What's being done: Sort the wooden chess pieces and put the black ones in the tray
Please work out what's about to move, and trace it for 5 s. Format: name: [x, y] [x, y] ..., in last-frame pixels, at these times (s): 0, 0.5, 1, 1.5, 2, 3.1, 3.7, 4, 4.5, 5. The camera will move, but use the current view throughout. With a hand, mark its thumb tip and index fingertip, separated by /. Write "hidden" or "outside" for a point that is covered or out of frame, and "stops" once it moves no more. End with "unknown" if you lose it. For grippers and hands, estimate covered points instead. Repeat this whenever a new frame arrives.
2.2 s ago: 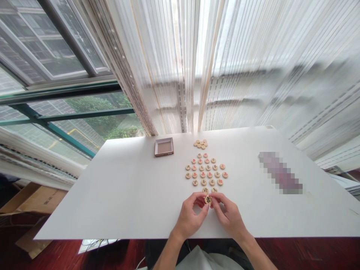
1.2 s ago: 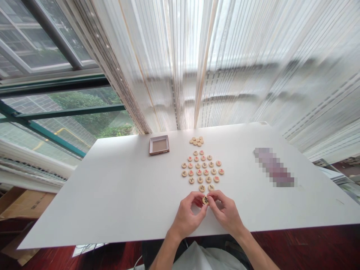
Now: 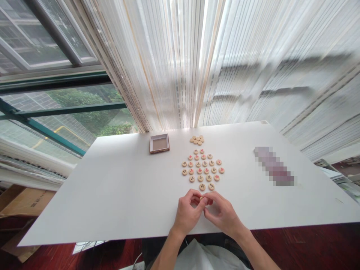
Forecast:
right hand: [207, 207]/[203, 200] [206, 203]/[203, 197] [208, 202]/[205, 195] [209, 200]/[205, 195] [210, 197]/[208, 198] [209, 202]/[206, 194] [208, 203]/[204, 195] [207, 203]/[203, 196] [207, 202]/[204, 194] [208, 200]/[205, 193]

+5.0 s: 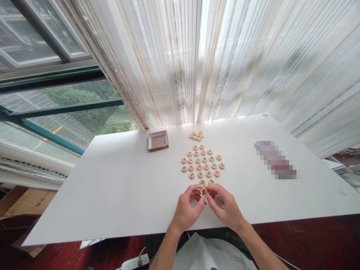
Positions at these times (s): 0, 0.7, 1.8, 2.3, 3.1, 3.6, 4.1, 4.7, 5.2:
round wooden chess piece with black character: [204, 192] [205, 196] [219, 180] [230, 158] [226, 157] stops
round wooden chess piece with red character: [191, 137] [191, 137] [191, 137] [191, 137] [191, 137] [191, 137] [191, 137] [190, 136] [193, 153]
left hand: [206, 197]/[205, 189] [208, 201]/[209, 192] [206, 197]/[206, 191] [204, 196]/[205, 193] [205, 197]/[206, 194] [196, 188]/[197, 189] [188, 140]/[189, 139] [191, 136]/[191, 135] [194, 155]/[194, 152]
right hand: [209, 196]/[205, 190] [208, 194]/[209, 195] [222, 182]/[220, 177] [229, 156]/[229, 156] [227, 153]/[228, 155] [228, 149]/[228, 151] [229, 138]/[228, 141] stops

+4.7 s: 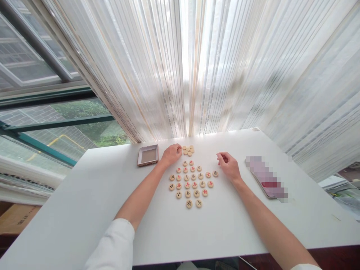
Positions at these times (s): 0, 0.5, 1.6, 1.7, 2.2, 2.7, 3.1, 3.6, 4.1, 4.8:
round wooden chess piece with red character: [181, 151] [179, 171] [191, 219] [191, 220] [192, 221] [193, 222] [193, 220] [193, 219] [192, 218] [192, 222]
left hand: [181, 151]/[182, 150] [179, 173]/[181, 170] [188, 216]/[192, 213] [189, 217]/[193, 214] [188, 218]/[192, 214] [192, 223]/[194, 219] [194, 224]/[194, 218] [193, 220]/[196, 218] [193, 225]/[194, 214] [192, 224]/[192, 219]
right hand: [218, 155]/[218, 157] [220, 154]/[220, 156] [195, 223]/[193, 220] [196, 222]/[193, 220] [194, 225]/[192, 218] [196, 224]/[194, 221] [198, 223]/[195, 220] [197, 225]/[193, 220] [196, 225]/[193, 216] [196, 229]/[191, 221]

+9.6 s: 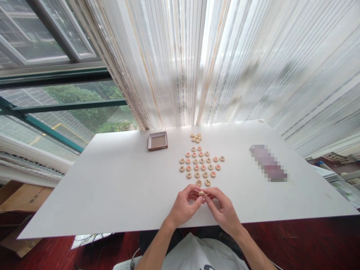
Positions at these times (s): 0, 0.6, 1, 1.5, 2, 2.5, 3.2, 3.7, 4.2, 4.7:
round wooden chess piece with red character: [202, 194] [176, 160] [173, 157] [175, 160] stops
left hand: [203, 197]/[203, 192] [177, 162]/[175, 155] [177, 154]/[173, 155] [177, 158]/[175, 159] [174, 155]/[174, 158] [170, 152]/[171, 154] [170, 154]/[172, 157] [170, 155]/[171, 158] [173, 157]/[175, 154] [174, 159]/[176, 157]
right hand: [208, 198]/[203, 192] [209, 197]/[204, 194] [209, 196]/[205, 194] [209, 195]/[204, 193] [210, 195]/[205, 193] [212, 159]/[208, 156] [188, 138]/[186, 134] [190, 135]/[187, 134] [202, 133]/[198, 132] [201, 135]/[198, 132]

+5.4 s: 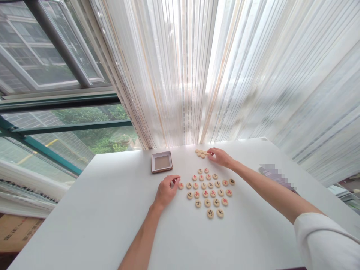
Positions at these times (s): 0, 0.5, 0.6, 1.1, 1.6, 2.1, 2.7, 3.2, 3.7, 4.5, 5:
round wooden chess piece with black character: [209, 154] [203, 177] [196, 185] [196, 189] [199, 194] [196, 196] [188, 185] [192, 186] [199, 197] [198, 192] [198, 192]
left hand: [178, 179]/[180, 177] [193, 190]/[193, 186] [195, 192]/[195, 186] [196, 191]/[195, 191] [197, 193]/[196, 190] [202, 198]/[200, 199] [188, 184]/[188, 179] [193, 190]/[194, 184] [201, 201]/[200, 197] [198, 197]/[197, 191] [199, 196]/[199, 191]
right hand: [208, 155]/[208, 154] [207, 183]/[204, 178] [202, 189]/[198, 186] [200, 190]/[196, 190] [200, 199]/[196, 192] [200, 201]/[198, 199] [201, 199]/[196, 192] [203, 193]/[201, 189] [202, 194]/[202, 196] [203, 193]/[197, 190] [204, 192]/[199, 192]

